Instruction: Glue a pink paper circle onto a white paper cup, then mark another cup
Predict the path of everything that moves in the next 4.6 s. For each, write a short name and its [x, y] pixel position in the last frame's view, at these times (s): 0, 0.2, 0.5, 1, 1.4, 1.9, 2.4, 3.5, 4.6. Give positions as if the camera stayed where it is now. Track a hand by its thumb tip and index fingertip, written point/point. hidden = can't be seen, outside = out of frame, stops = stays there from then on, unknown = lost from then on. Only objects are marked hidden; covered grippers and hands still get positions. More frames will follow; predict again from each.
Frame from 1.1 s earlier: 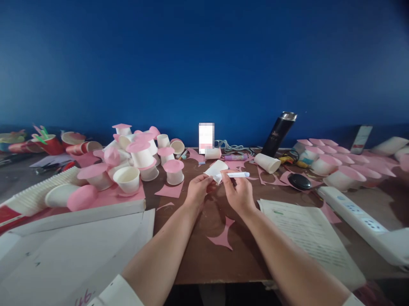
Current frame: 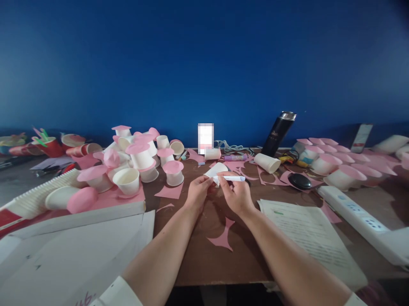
white marker pen: [232, 178] [232, 178] [232, 178] [231, 179] [232, 179] [231, 180] [230, 182] [229, 185] [228, 189]

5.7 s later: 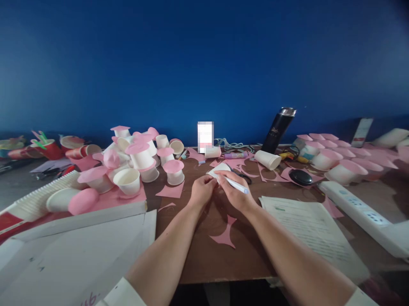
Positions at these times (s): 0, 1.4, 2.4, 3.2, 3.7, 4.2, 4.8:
white marker pen: [235, 184] [238, 178] [240, 176] [248, 175] [250, 172] [248, 173] [248, 170]
left hand: [216, 180]/[218, 184] [217, 180]/[219, 184] [217, 180]/[219, 182] [215, 175]/[216, 179] [224, 181]/[226, 184] [223, 176]/[224, 173] [212, 173]/[213, 171]
right hand: [221, 176]/[216, 174] [224, 174]/[225, 174] [225, 173]/[225, 174] [237, 166]/[238, 160] [238, 162]/[236, 164] [236, 164]/[234, 165] [239, 165]/[238, 156]

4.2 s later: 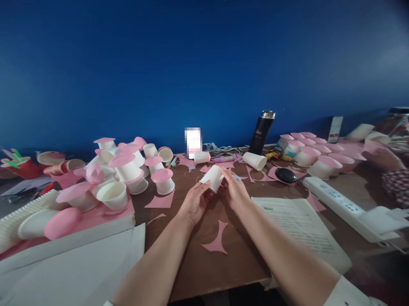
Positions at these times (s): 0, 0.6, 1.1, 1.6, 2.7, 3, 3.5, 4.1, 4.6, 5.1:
white paper cup: [213, 178] [204, 180] stops
left hand: [210, 181]/[212, 179] [200, 179]/[201, 177] [201, 180]/[203, 176] [202, 180]/[202, 174] [202, 180]/[202, 176] [201, 180]/[202, 175] [200, 180]/[201, 176] stops
right hand: [222, 169]/[222, 169] [225, 170]/[223, 161] [217, 176]/[212, 170] [217, 175]/[211, 170] [216, 176]/[211, 171] [215, 176]/[210, 172] [213, 179]/[208, 176] [217, 175]/[214, 170] stops

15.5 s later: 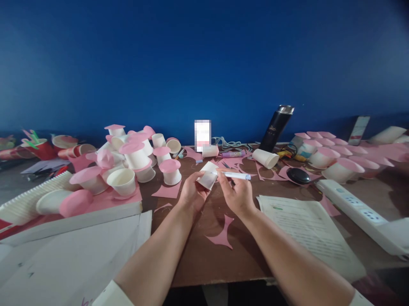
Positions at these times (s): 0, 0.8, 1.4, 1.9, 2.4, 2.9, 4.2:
white paper cup: [208, 175] [213, 176] [217, 175] [210, 174] stops
left hand: [205, 172]/[204, 170] [206, 171]/[206, 171] [220, 175]/[221, 170] [209, 171]/[210, 168] stops
right hand: [220, 175]/[216, 174] [223, 172]/[223, 161] [222, 171]/[225, 162] [232, 172]/[230, 157] [227, 174]/[222, 165] stops

